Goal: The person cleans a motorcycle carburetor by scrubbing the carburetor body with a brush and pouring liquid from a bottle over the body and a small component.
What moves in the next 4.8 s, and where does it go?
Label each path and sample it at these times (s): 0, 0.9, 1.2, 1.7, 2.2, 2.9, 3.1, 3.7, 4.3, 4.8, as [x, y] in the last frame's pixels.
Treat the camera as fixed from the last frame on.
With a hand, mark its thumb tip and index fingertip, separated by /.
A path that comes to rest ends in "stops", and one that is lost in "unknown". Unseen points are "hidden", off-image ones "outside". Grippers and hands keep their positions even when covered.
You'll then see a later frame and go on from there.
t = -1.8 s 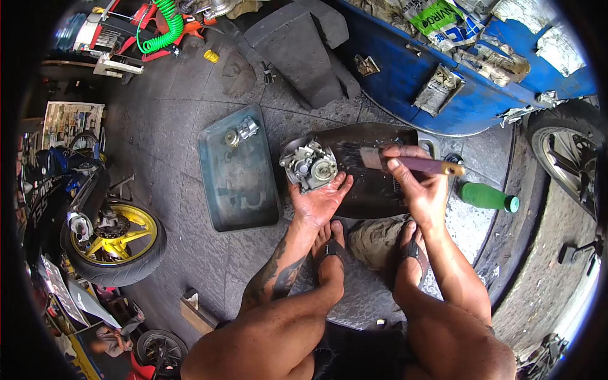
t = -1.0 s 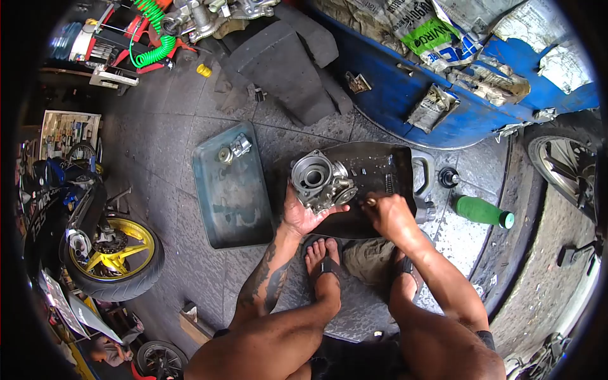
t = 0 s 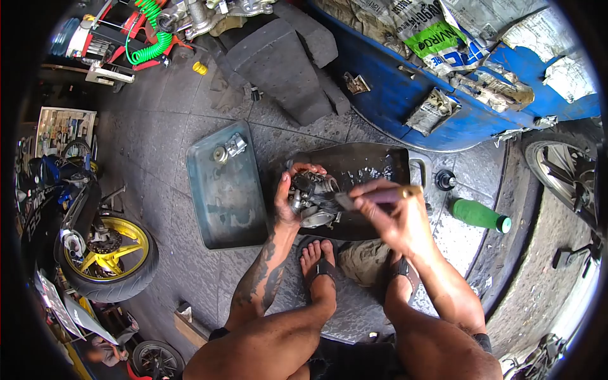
metal carburetor body: [313, 198] [308, 201] [312, 215] [315, 217] [314, 212] [316, 209] [316, 211] [316, 212] [310, 215] [307, 209]
purple-handled paintbrush: [372, 197] [373, 211] [379, 197] [393, 197] [395, 190] [382, 196] [381, 198] [380, 195] [404, 183] [375, 201]
left hand: [286, 175]/[313, 168] [285, 188]/[303, 152] [291, 190]/[318, 150] [307, 192]/[329, 146] [306, 190]/[327, 143] [308, 188]/[327, 140] [310, 187]/[327, 139] [305, 185]/[330, 133] [289, 198]/[318, 136] [296, 185]/[323, 137]
right hand: [361, 199]/[359, 198] [362, 217]/[357, 208] [367, 206]/[361, 198] [377, 206]/[372, 197] [382, 197]/[377, 187] [374, 204]/[368, 196] [375, 209]/[368, 200] [376, 202]/[372, 194] [384, 191]/[387, 185] [366, 208]/[362, 200]

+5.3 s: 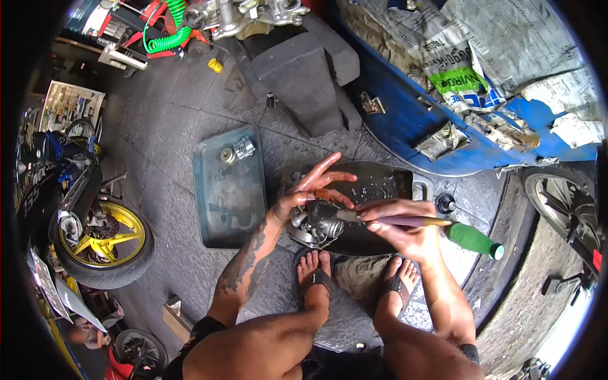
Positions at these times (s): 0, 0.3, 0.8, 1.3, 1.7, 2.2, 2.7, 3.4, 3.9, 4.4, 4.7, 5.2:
metal carburetor body: [315, 223] [321, 223] [323, 214] [316, 203] [315, 199] [313, 197] [320, 201] [319, 202] [311, 194] [316, 199] [311, 194] [319, 198]
purple-handled paintbrush: [385, 219] [384, 210] [396, 202] [381, 212] [375, 221] [392, 206] [374, 216] [386, 232] [390, 222] [374, 223] [379, 216] [382, 232]
left hand: [311, 199]/[344, 155] [321, 212]/[324, 145] [318, 201]/[305, 138] [297, 189]/[301, 143] [294, 186]/[294, 138] [294, 185]/[294, 140] [302, 189]/[304, 143] [308, 185]/[312, 142] [290, 176]/[301, 141] [299, 182]/[304, 140] [288, 179]/[295, 134] [305, 184]/[309, 138]
right hand: [371, 225]/[368, 215] [366, 215]/[362, 207] [380, 209]/[377, 201] [370, 218]/[368, 209] [361, 223]/[356, 212] [379, 210]/[376, 207] [364, 224]/[361, 213] [372, 235]/[365, 226] [376, 225]/[373, 215] [369, 226]/[362, 219] [375, 219]/[371, 212] [367, 237]/[362, 228]

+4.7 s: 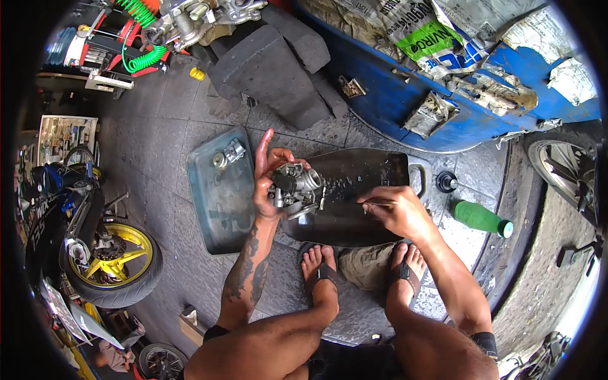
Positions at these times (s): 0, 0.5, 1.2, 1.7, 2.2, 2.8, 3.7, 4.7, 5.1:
metal carburetor body: [297, 189] [306, 193] [308, 194] [305, 193] [312, 191] [305, 189] [310, 194] [311, 187] [300, 187]
purple-handled paintbrush: [373, 203] [374, 221] [367, 216] [380, 204] [367, 217] [369, 209] [373, 222] [374, 201] [389, 186]
left hand: [269, 177]/[275, 131] [286, 180]/[289, 132] [291, 177]/[285, 128] [287, 179]/[281, 131] [302, 177]/[289, 131] [289, 175]/[282, 132] [299, 180]/[296, 134] [302, 169]/[281, 132] [272, 170]/[280, 143]
right hand: [370, 208]/[364, 200] [359, 228]/[351, 220] [360, 224]/[353, 216] [375, 211]/[371, 203] [360, 223]/[353, 214] [372, 210]/[367, 203] [360, 227]/[351, 221] [361, 205]/[353, 197] [372, 186]/[372, 179]

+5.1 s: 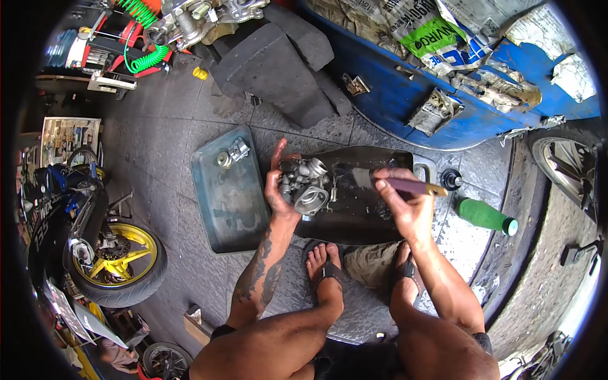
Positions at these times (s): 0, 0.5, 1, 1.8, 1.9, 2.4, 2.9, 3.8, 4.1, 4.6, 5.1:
metal carburetor body: [305, 185] [301, 187] [300, 192] [303, 197] [303, 198] [300, 201] [304, 188] [303, 199] [307, 204] [294, 198] [300, 206]
purple-handled paintbrush: [394, 183] [378, 177] [368, 204] [376, 209] [378, 210] [377, 227] [373, 217] [385, 212] [367, 204] [361, 209] [361, 219]
left hand: [277, 168]/[284, 142] [271, 170]/[286, 134] [267, 164]/[301, 136] [286, 162]/[325, 144] [286, 160]/[326, 145] [287, 172]/[332, 146] [287, 158]/[320, 143] [277, 162]/[319, 146] [294, 178]/[317, 139] [273, 176]/[303, 135] [283, 182]/[311, 135]
right hand: [377, 183]/[377, 177] [371, 180]/[367, 175] [374, 210]/[366, 202] [367, 215]/[356, 207] [369, 216]/[357, 208] [370, 229]/[353, 218] [363, 222]/[350, 208] [372, 216]/[364, 206] [363, 217]/[356, 206] [367, 213]/[362, 206] [361, 224]/[353, 215]

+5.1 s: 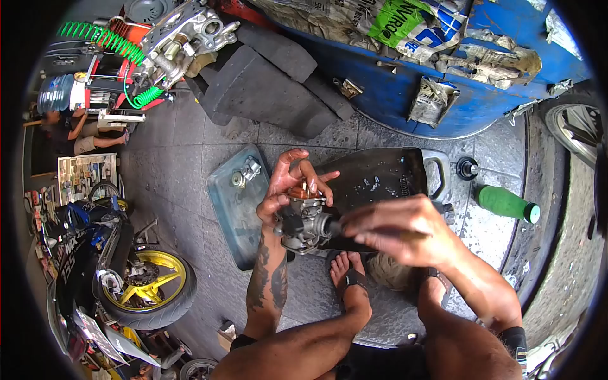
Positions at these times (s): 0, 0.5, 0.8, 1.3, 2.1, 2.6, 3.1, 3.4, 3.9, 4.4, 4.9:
metal carburetor body: [305, 222] [312, 218] [309, 216] [310, 211] [303, 216] [309, 223] [307, 221] [306, 231] [279, 217] [297, 222] [312, 226]
purple-handled paintbrush: [366, 229] [377, 230] [399, 213] [375, 235] [380, 231] [372, 226] [361, 218] [361, 218] [380, 244] [407, 207] [390, 221]
left hand: [284, 201]/[307, 149] [295, 202]/[308, 148] [284, 197]/[299, 148] [281, 190]/[310, 151] [270, 195]/[303, 150] [291, 196]/[316, 150] [288, 193]/[319, 154] [290, 208]/[315, 153] [258, 196]/[285, 152] [273, 200]/[301, 157] [289, 201]/[321, 161]
right hand: [366, 235]/[355, 227] [370, 238]/[360, 225] [393, 216]/[383, 207] [370, 235]/[358, 225] [388, 227]/[370, 212] [366, 247]/[339, 226] [367, 248]/[340, 218] [357, 263]/[328, 243] [387, 235]/[371, 231] [377, 218]/[373, 206] [368, 227]/[361, 218]

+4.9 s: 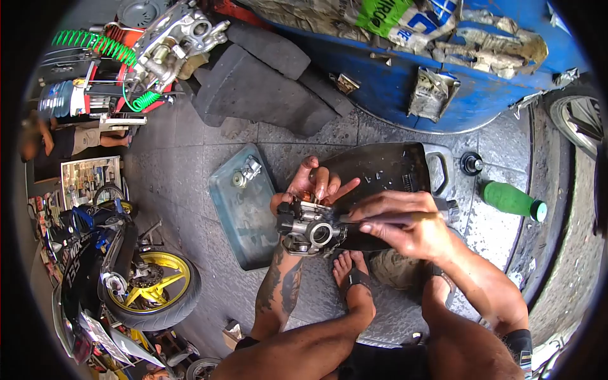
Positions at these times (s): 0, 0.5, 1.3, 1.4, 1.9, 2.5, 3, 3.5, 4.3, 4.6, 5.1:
metal carburetor body: [310, 227] [307, 228] [307, 217] [293, 216] [301, 200] [308, 211] [315, 213] [314, 207] [308, 197] [308, 196] [310, 185]
purple-handled paintbrush: [389, 221] [391, 218] [395, 207] [417, 184] [381, 222] [376, 209] [378, 193] [376, 202] [379, 233] [377, 221] [388, 201]
left hand: [287, 202]/[318, 159] [285, 198]/[312, 166] [277, 193]/[301, 162] [273, 193]/[294, 164] [299, 179]/[306, 166] [282, 189]/[304, 186] [283, 199]/[321, 189] [281, 190]/[320, 185] [286, 202]/[318, 176] [288, 204]/[315, 178] [277, 194]/[321, 173]
right hand: [368, 228]/[360, 218] [367, 226]/[353, 211] [377, 213]/[370, 203] [389, 192]/[386, 182] [362, 224]/[357, 211] [380, 216]/[380, 207] [370, 201]/[368, 196] [370, 215]/[361, 204] [358, 229]/[353, 217] [364, 223]/[360, 212] [378, 210]/[374, 199]

